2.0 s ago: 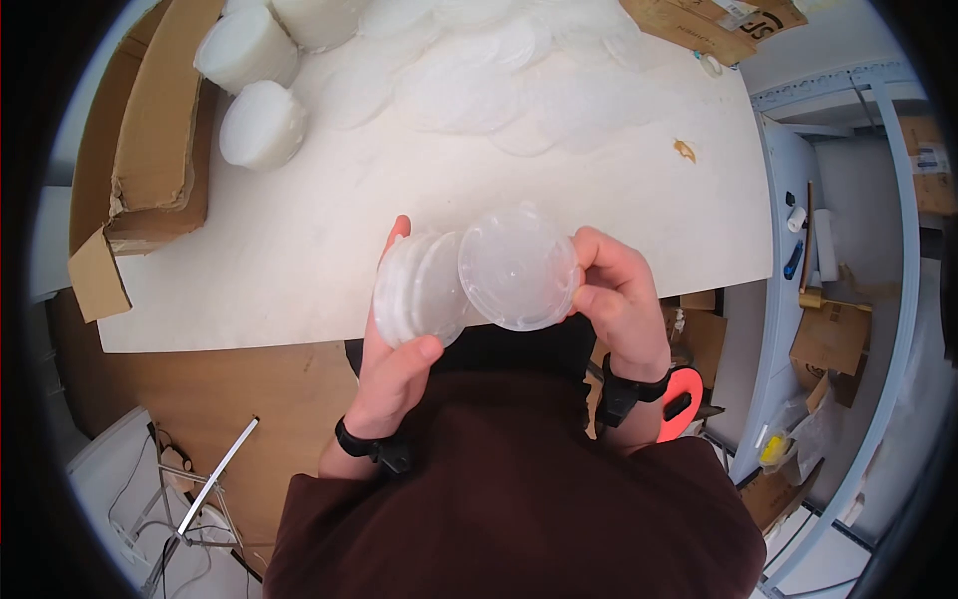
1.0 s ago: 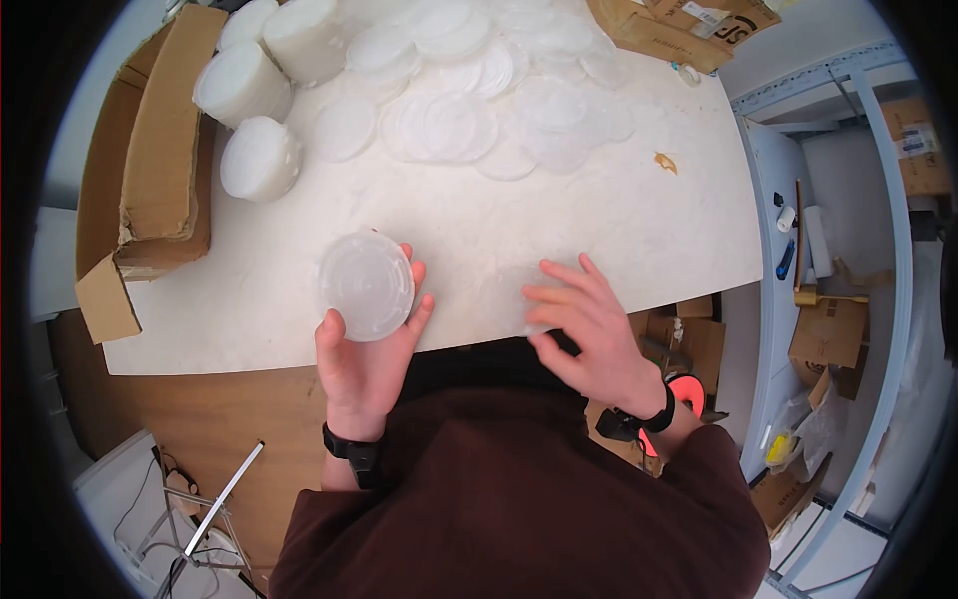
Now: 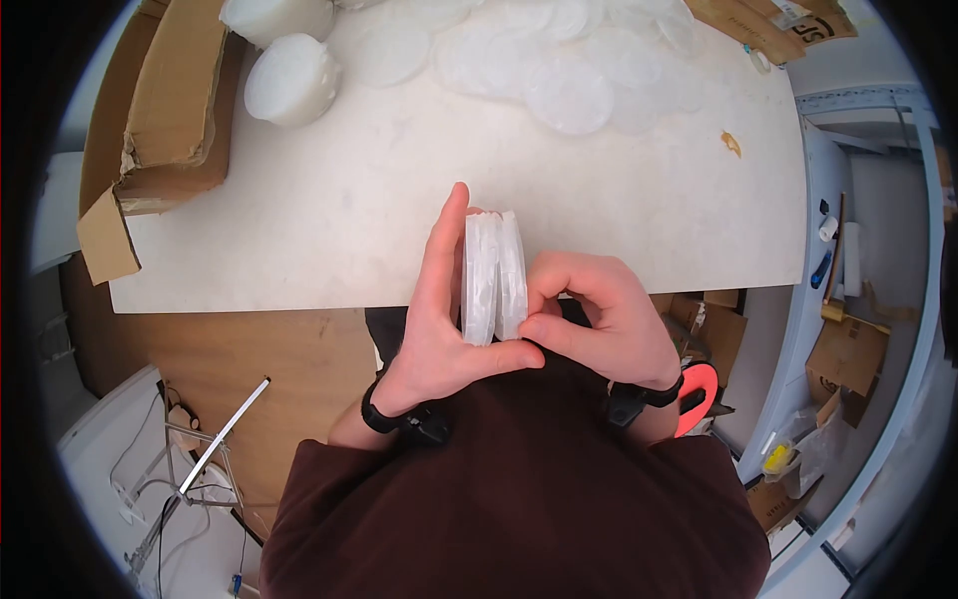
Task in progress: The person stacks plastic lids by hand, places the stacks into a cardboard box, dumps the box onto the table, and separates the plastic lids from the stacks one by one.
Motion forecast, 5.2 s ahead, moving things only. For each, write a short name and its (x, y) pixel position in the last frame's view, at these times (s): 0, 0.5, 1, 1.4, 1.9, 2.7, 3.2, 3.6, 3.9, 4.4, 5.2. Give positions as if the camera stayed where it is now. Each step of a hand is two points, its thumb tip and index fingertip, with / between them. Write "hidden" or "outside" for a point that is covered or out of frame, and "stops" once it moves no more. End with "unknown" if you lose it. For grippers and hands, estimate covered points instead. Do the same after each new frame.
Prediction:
stack of translucent plastic lids: (493, 277) (505, 288) (507, 288) (478, 280) (474, 283) (416, 239) (435, 244) (449, 245) (451, 250) (456, 277) (492, 279)
translucent round plastic lid: hidden hidden hidden (531, 285) (539, 288) (575, 247) hidden hidden hidden hidden hidden
translucent round plastic lid: hidden hidden hidden hidden hidden hidden hidden (489, 205) (493, 200) (577, 124) hidden
left hand: (542, 358)/(452, 187) (546, 373)/(486, 197) (550, 366)/(493, 198) (538, 352)/(472, 192) (508, 344)/(474, 197) (345, 260)/(439, 181) (407, 281)/(450, 182) (414, 259)/(481, 194) (420, 273)/(486, 196) (447, 337)/(487, 205) (545, 338)/(457, 190)
right hand: (520, 325)/(530, 317) (530, 337)/(537, 332) (534, 336)/(540, 330) (550, 342)/(556, 330) (553, 334)/(559, 329) (633, 269)/(624, 262) (566, 230)/(577, 189) (524, 270)/(515, 234) (527, 254)/(528, 226) (603, 149)/(616, 123) (523, 328)/(531, 311)

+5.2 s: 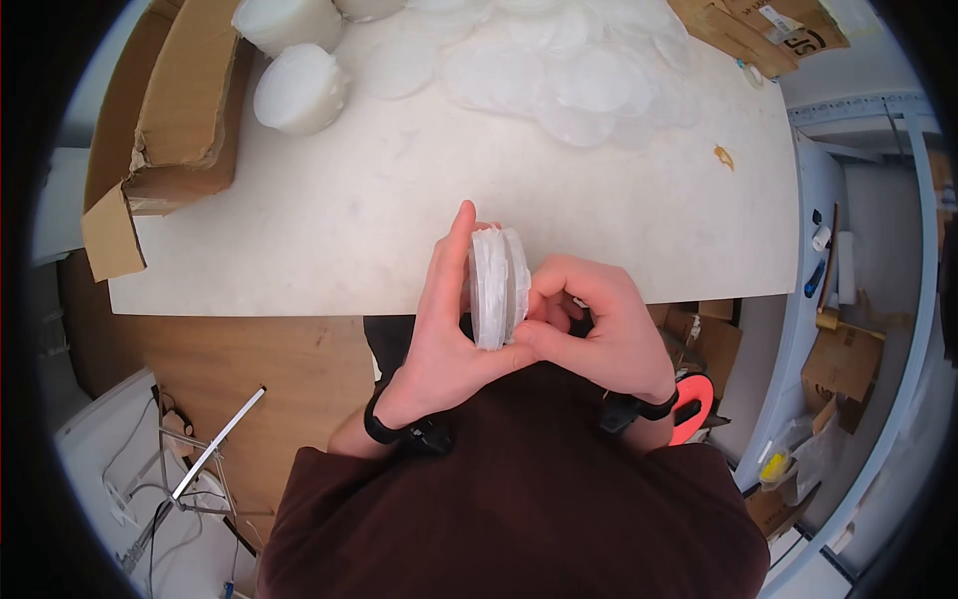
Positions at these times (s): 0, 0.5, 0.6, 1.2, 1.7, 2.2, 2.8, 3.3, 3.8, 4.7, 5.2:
stack of translucent plastic lids: (494, 288) (455, 280) (442, 276) (476, 282) (482, 288) (497, 299) (449, 276) (498, 283) (507, 295) (465, 286) (477, 274)
translucent round plastic lid: (518, 282) (508, 263) (511, 254) hidden hidden hidden hidden hidden hidden hidden hidden
translucent round plastic lid: hidden hidden hidden hidden hidden hidden hidden hidden (532, 293) (556, 253) hidden
left hand: (544, 345)/(461, 202) (524, 329)/(429, 195) (513, 321)/(415, 196) (535, 336)/(434, 198) (528, 333)/(449, 198) (542, 374)/(477, 210) (481, 328)/(424, 194) (543, 350)/(476, 203) (532, 367)/(497, 218) (487, 350)/(469, 212) (523, 335)/(450, 197)
right hand: (524, 334)/(531, 318) (537, 288)/(540, 277) (548, 271)/(549, 257) (508, 343)/(511, 311) (508, 337)/(510, 325) (511, 335)/(523, 330) (649, 132)/(644, 135) (527, 331)/(531, 311) (540, 334)/(550, 326) (607, 282)/(611, 280) (664, 173)/(654, 158)

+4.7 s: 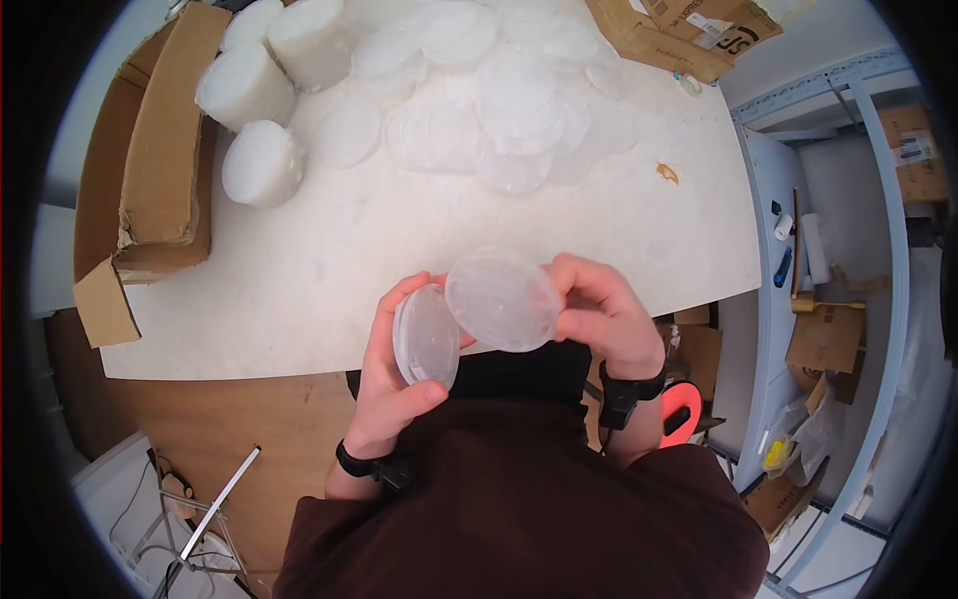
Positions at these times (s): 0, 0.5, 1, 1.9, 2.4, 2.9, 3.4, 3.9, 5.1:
stack of translucent plastic lids: (425, 337) (435, 325) (448, 331) hidden hidden hidden hidden hidden hidden
stack of translucent plastic lids: (260, 162) (260, 162) (260, 162) (260, 162) (269, 166) (261, 170) (254, 176) (381, 293) (398, 310)
left hand: (449, 392)/(423, 269) (483, 375)/(405, 258) (499, 380)/(434, 264) (352, 170)/(304, 81) (290, 191)/(246, 145) (277, 187)/(224, 135) (270, 193)/(218, 142) (402, 342)/(333, 229) (378, 339)/(386, 250)
right hand: (551, 318)/(555, 315) (598, 205)/(590, 192) (540, 306)/(540, 299) (608, 282)/(601, 242) (598, 288)/(590, 269) (587, 294)/(578, 283) (578, 296)/(570, 284) (428, 354)/(413, 277) (577, 183)/(586, 165)

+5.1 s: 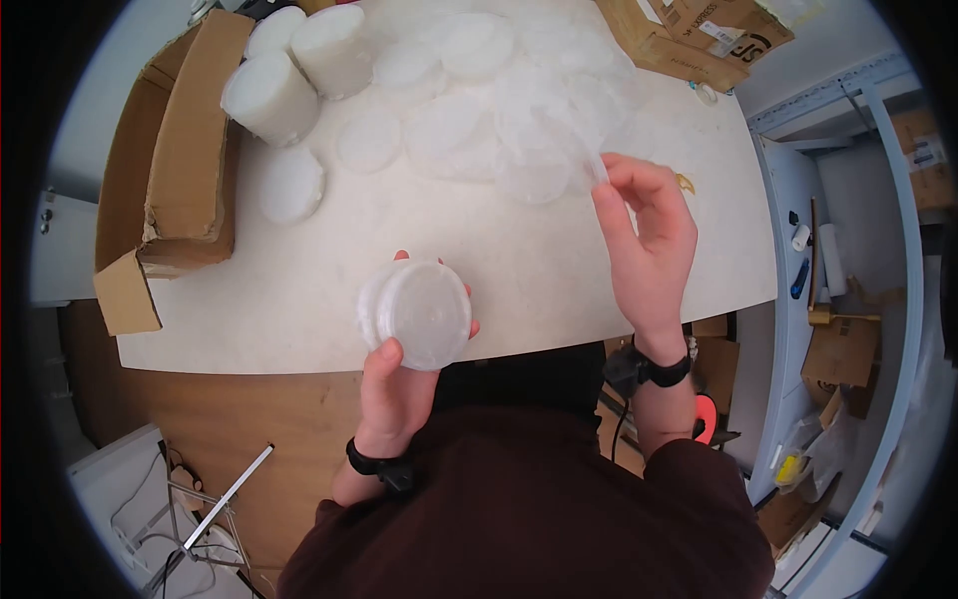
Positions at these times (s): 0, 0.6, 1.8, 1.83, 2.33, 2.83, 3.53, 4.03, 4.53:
stack of translucent plastic lids: (416, 313) (417, 310) (405, 305) (407, 304) (413, 306) (420, 308) (413, 320) (407, 315) (394, 314)
translucent round plastic lid: hidden hidden hidden hidden hidden hidden hidden (488, 299) (484, 106)
left hand: (395, 337)/(406, 254) (456, 357)/(402, 253) (406, 330)/(416, 255) (406, 329)/(416, 255) unknown
right hand: (590, 191)/(599, 174) (478, 365)/(480, 340) (552, 167)/(537, 134) (553, 182)/(532, 145) (581, 543)/(608, 537) (136, 352)/(84, 284) (479, 368)/(475, 345) (510, 350)/(515, 336) (521, 137)/(524, 118)

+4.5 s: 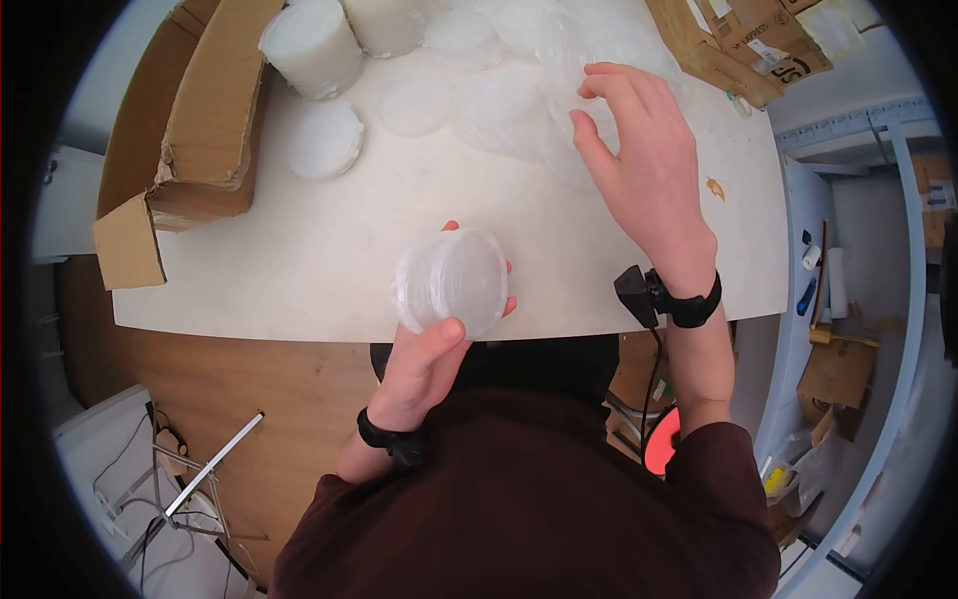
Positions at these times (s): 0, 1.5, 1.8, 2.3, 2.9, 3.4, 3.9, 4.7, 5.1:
stack of translucent plastic lids: (451, 283) (464, 302) (448, 288) (427, 284) (420, 271) (421, 277) (460, 292) (469, 305) (435, 282)
translucent round plastic lid: hidden (517, 289) (530, 295) (597, 109) hidden hidden hidden hidden hidden
translucent round plastic lid: hidden hidden hidden (480, 282) (477, 271) (496, 56) hidden hidden hidden
translucent round plastic lid: hidden hidden hidden hidden hidden hidden hidden (513, 306) (646, 84)
left hand: (461, 321)/(454, 228) (505, 339)/(449, 232) (453, 310)/(456, 230) (397, 303)/(446, 231) (390, 288)/(438, 223) (419, 300)/(435, 219) (501, 337)/(428, 227) (486, 359)/(458, 244) (423, 325)/(438, 232)
right hand: (594, 120)/(603, 101) (526, 347)/(531, 334) (537, 349)/(543, 337) (601, 181)/(614, 166) (509, 300)/(472, 273) (540, 112)/(522, 84) (473, 347)/(478, 323) (523, 346)/(531, 339) (636, 157)/(647, 151)

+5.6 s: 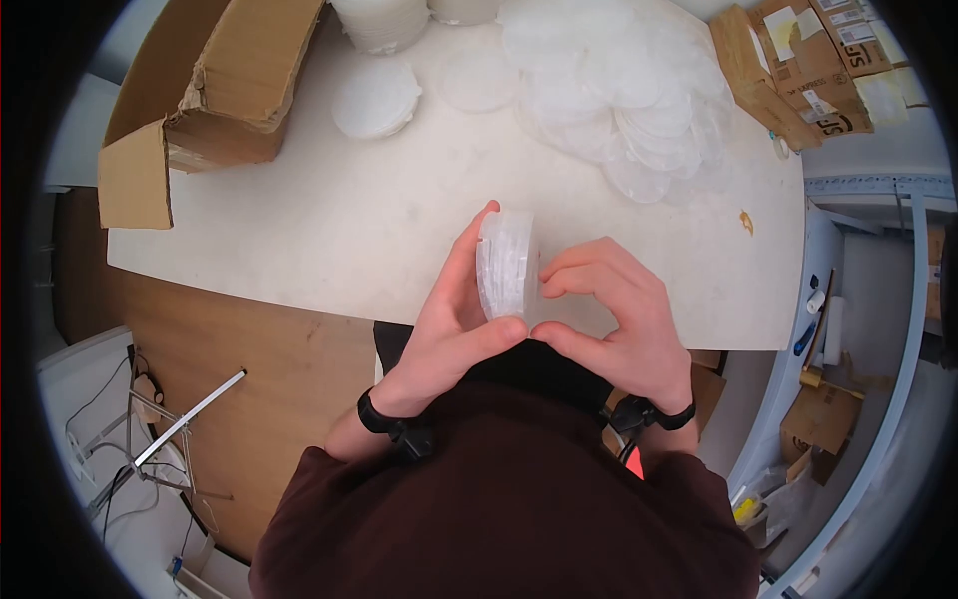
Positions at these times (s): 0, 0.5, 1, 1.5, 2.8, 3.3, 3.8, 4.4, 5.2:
stack of translucent plastic lids: (507, 270) (503, 263) (500, 265) (519, 273) (535, 275) (513, 270) (515, 270) (546, 277) (524, 254)
translucent round plastic lid: hidden (551, 265) (693, 75) hidden hidden hidden hidden hidden hidden
translucent round plastic lid: hidden hidden hidden hidden hidden (575, 266) (752, 81) hidden hidden
left hand: (524, 317)/(488, 207) (518, 318)/(490, 213) (510, 318)/(491, 211) (546, 341)/(496, 206) (558, 342)/(518, 211) (538, 335)/(516, 229) (544, 334)/(501, 207) (568, 346)/(525, 218) (473, 265)/(493, 255)
right hand: (544, 324)/(552, 293) (565, 321)/(575, 307) (700, 117)/(707, 107) (542, 333)/(553, 313) (545, 333)/(553, 308) (583, 323)/(597, 309) (749, 126)/(758, 122) (546, 333)/(560, 314) (643, 291)/(659, 279)

